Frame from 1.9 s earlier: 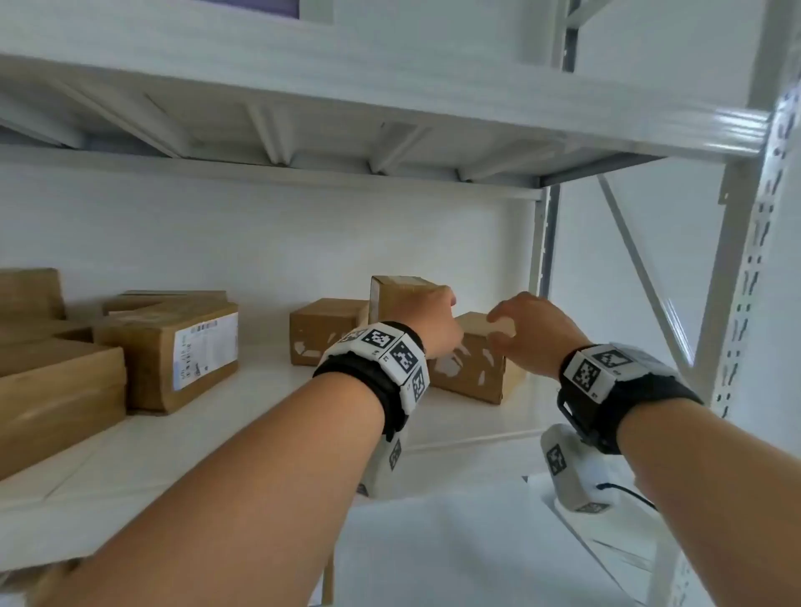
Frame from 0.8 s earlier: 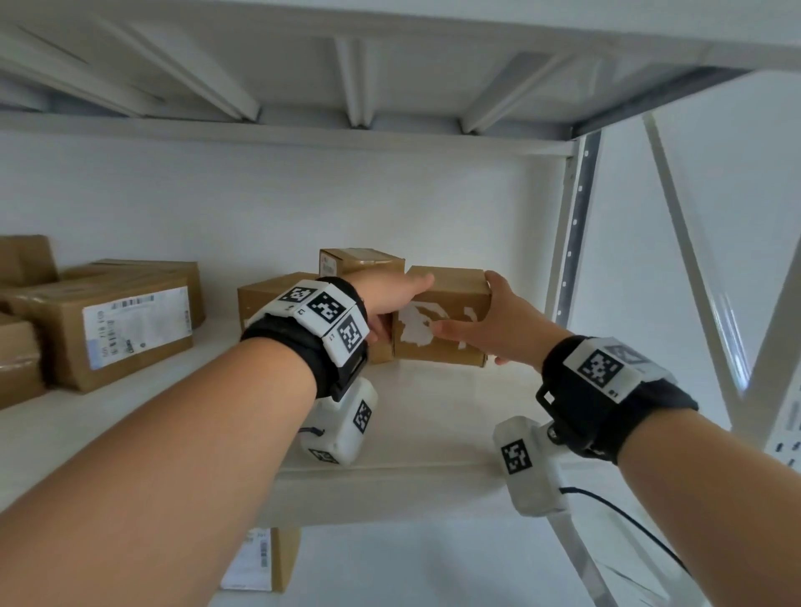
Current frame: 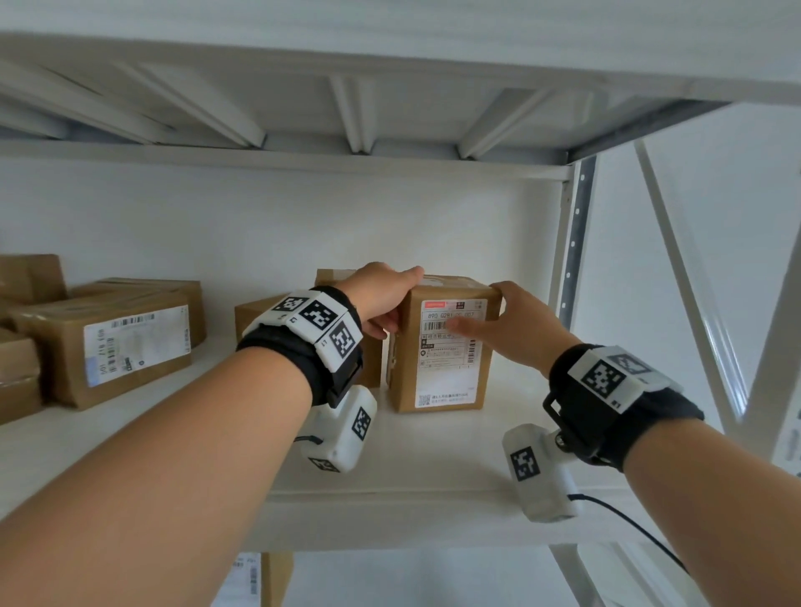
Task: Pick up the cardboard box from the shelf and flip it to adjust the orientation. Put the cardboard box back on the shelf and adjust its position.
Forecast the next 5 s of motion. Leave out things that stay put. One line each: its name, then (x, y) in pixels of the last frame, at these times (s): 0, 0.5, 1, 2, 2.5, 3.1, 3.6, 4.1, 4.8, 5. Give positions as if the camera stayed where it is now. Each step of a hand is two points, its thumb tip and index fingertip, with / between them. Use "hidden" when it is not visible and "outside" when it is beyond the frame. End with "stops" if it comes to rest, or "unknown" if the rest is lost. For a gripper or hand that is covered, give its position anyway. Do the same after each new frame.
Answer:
small cardboard box with red-marked label and torn patches: (442, 344) (471, 343) (540, 344) (537, 327) stops
small taped cardboard box with white label: (363, 344) (363, 344) (363, 344) (363, 344) (363, 344) (330, 327) (326, 334) (361, 340) (445, 339) (449, 341)
left hand: (422, 266)/(412, 297) (472, 295)/(440, 274) (539, 317)/(522, 294) (488, 281)/(472, 265) (331, 261)/(340, 253) (283, 278)/(295, 277) (310, 285)/(313, 240) (366, 312)/(363, 268) (453, 307)/(434, 272) (456, 307)/(436, 275)
right hand: (447, 318)/(476, 302) (494, 295)/(501, 277) (553, 299)/(557, 286) (517, 270)/(511, 259) (387, 264)/(393, 257) (307, 282)/(363, 276) (346, 293)/(366, 269) (393, 290)/(378, 267) (519, 292)/(506, 287) (514, 287)/(500, 279)

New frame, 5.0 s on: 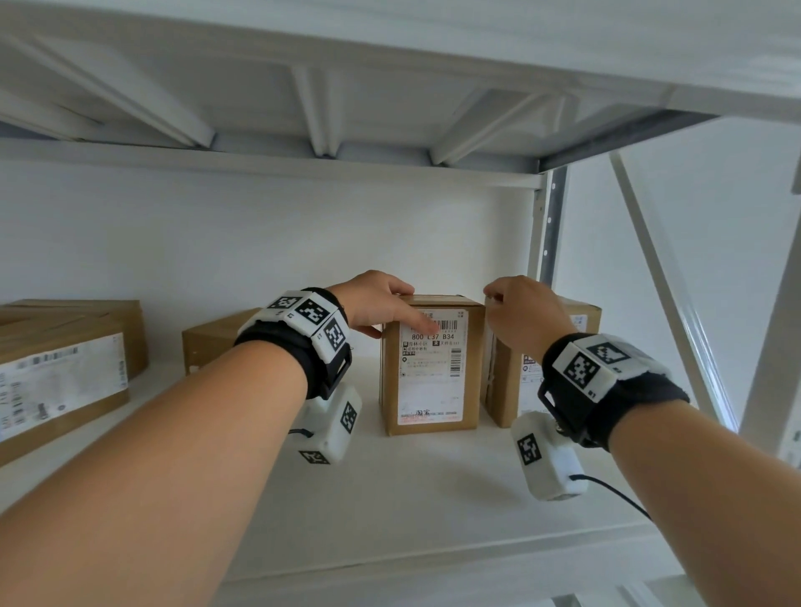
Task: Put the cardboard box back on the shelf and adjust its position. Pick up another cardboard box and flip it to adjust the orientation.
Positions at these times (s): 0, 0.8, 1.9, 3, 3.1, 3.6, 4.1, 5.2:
small taped cardboard box with white label: (432, 365) (426, 338) stops
small cardboard box with white scraps on its end: (213, 342) (213, 342) (213, 342) (179, 332) (176, 334) (178, 340) (230, 362) (146, 337)
left hand: (439, 329)/(414, 291) (405, 287)/(381, 279) (180, 311)/(179, 313) (201, 347)/(205, 267) (210, 335)/(210, 274) (221, 358)/(245, 272) (281, 332)/(292, 292) (214, 311)/(226, 274)
right hand: (499, 305)/(482, 295) (470, 268)/(454, 266) (228, 318)/(235, 319) (238, 321)/(267, 265) (235, 304)/(269, 265) (261, 297)/(263, 281) (312, 288)/(312, 301) (254, 267)/(245, 280)

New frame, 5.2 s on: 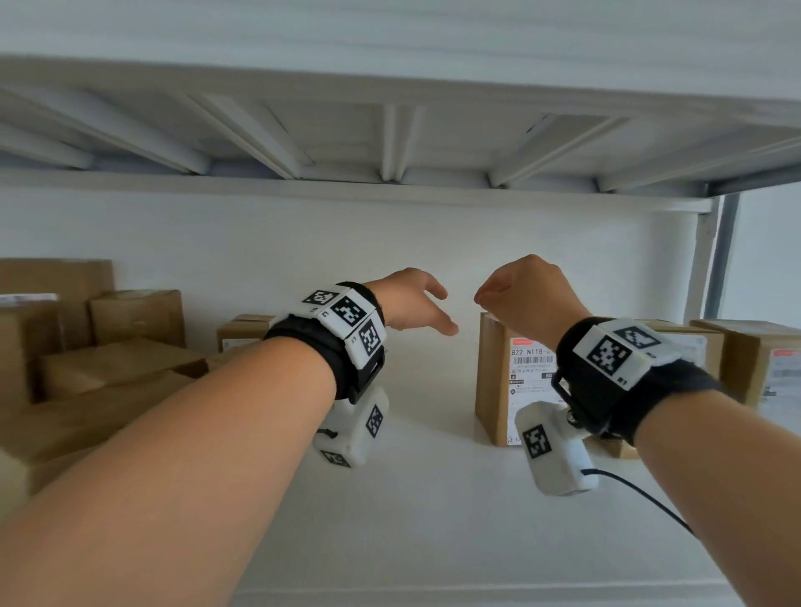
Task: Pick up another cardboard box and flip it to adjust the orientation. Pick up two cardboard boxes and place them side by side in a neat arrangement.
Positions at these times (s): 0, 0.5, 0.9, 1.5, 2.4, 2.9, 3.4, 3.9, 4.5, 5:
cardboard box with wrinkled blue-marked label: (228, 357) (228, 357) (224, 409) (248, 328) (128, 296) (138, 300) (154, 301) (147, 302) (154, 304) (164, 306)
slim cardboard box with red-marked label: (245, 332) (245, 332) (245, 332) (245, 332) (245, 332) (259, 365) (270, 365) (292, 344) (292, 362) (302, 370)
left hand: (462, 330)/(448, 296) (279, 326)/(266, 309) (250, 363)/(236, 350) (261, 353)/(256, 297) (158, 276)/(177, 249) (164, 279)/(180, 274) (171, 281)/(191, 268) (166, 280)/(185, 254) (173, 281)/(188, 251) (177, 283)/(208, 245)
right hand: (493, 290)/(478, 303) (343, 339)/(308, 325) (297, 404)/(229, 349) (318, 334)/(296, 277) (271, 339)/(273, 308) (253, 348)/(289, 328) (261, 350)/(301, 327) (283, 350)/(328, 301) (286, 318)/(330, 267) (286, 351)/(322, 309)

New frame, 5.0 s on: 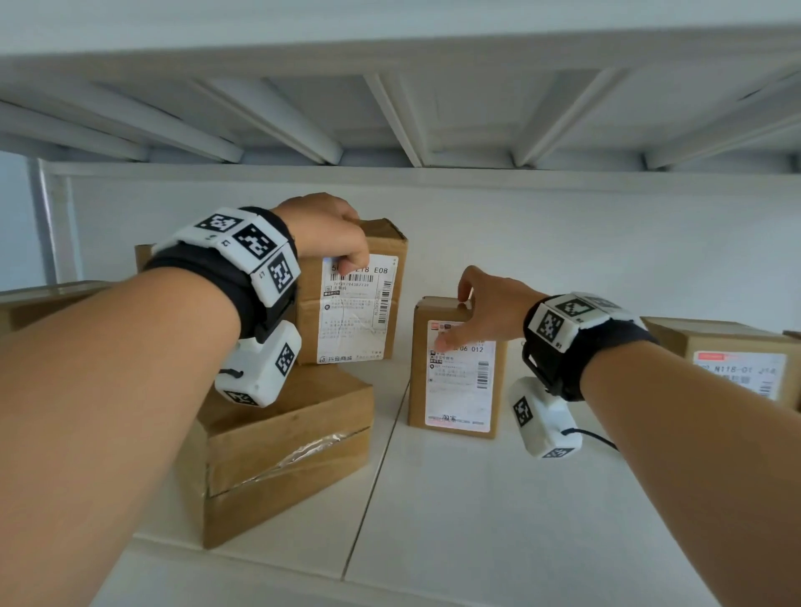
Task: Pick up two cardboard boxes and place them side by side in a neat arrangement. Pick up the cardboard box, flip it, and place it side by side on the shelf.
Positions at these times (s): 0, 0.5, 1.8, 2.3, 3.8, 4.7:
cardboard box with wrinkled blue-marked label: (350, 297) (411, 299) (458, 380) (470, 384) (451, 382) (451, 382)
slim cardboard box with red-marked label: (457, 368) (539, 371) (597, 397) (595, 397) (569, 383) (569, 383)
left hand: (342, 272)/(360, 235) (402, 275)/(421, 234) (445, 349)/(465, 319) (457, 352)/(473, 332) (414, 305)/(399, 282) (187, 336)/(208, 328)
right hand: (432, 345)/(460, 303) (521, 353)/(504, 293) (544, 372)/(518, 307) (545, 373)/(517, 308) (499, 309)/(489, 304) (236, 363)/(284, 361)

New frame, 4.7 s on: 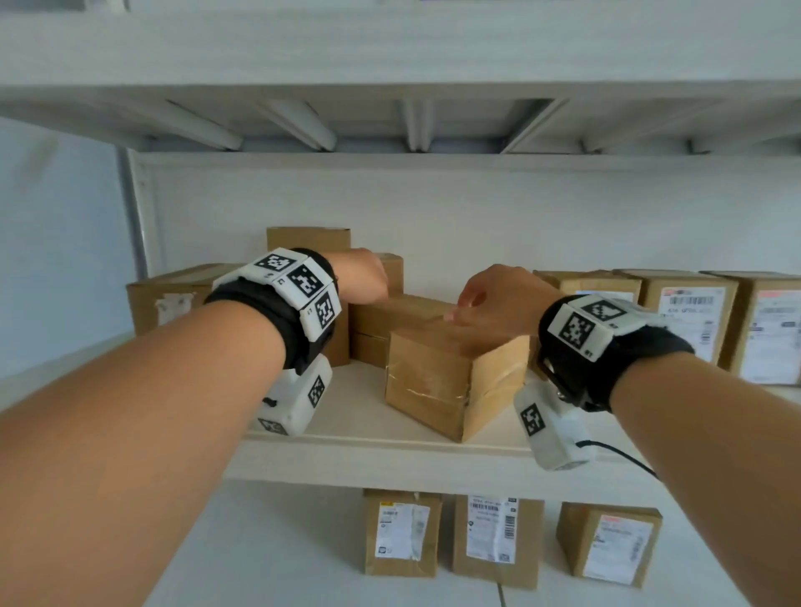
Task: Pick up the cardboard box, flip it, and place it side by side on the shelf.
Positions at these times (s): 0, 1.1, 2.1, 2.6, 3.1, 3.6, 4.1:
larger cardboard box with shiny tape and blue-marked label: (457, 378) (467, 357) (471, 327) (485, 328) (494, 342) (494, 350) (499, 285)
taped cardboard box with blue-marked label: (390, 325) (390, 325) (390, 325) (390, 325) (390, 325) (409, 353) (404, 363)
left hand: (383, 299)/(381, 294) (424, 342)/(439, 310) (448, 273)/(435, 280) (446, 259)/(440, 271) (440, 304)/(433, 316) (421, 335)/(435, 323) (459, 285)/(462, 220)
right hand: (444, 315)/(460, 315) (447, 285)/(461, 321) (453, 329)/(466, 262) (477, 313)/(486, 257) (489, 313)/(502, 288) (491, 322)/(495, 274) (496, 265)/(492, 210)

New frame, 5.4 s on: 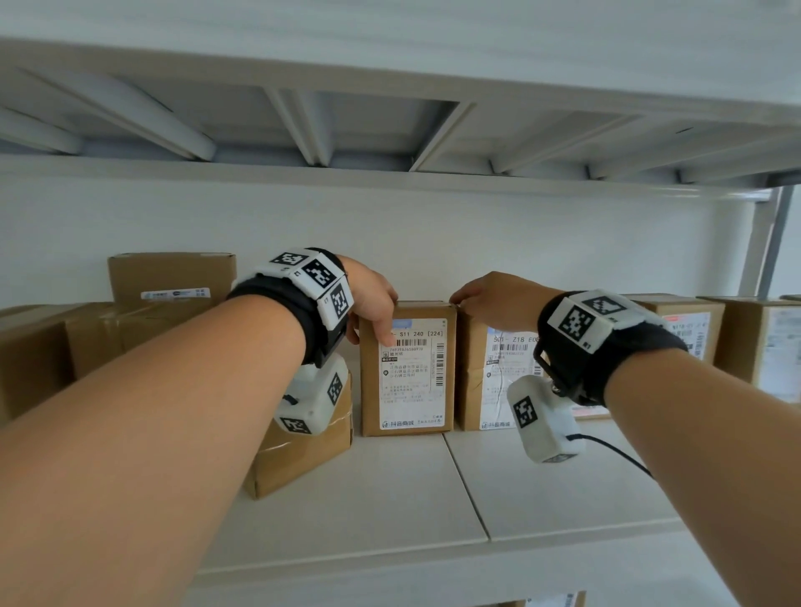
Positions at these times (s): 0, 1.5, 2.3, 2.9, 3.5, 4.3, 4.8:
larger cardboard box with shiny tape and blue-marked label: (407, 368) (367, 378) stops
taped cardboard box with blue-marked label: (300, 444) (260, 417) (213, 248) (242, 269) (288, 351) (307, 367) (311, 369)
left hand: (386, 348)/(391, 304) (138, 330)/(172, 309) (201, 308)/(180, 168) (237, 298)/(213, 187) (270, 340)/(263, 298) (309, 338)/(294, 281) (305, 326)/(299, 284)
right hand: (473, 300)/(451, 305) (227, 433)/(264, 353) (160, 167)/(248, 200) (214, 241)/(279, 181) (275, 336)/(308, 307) (331, 282)/(356, 311) (327, 271)/(360, 307)

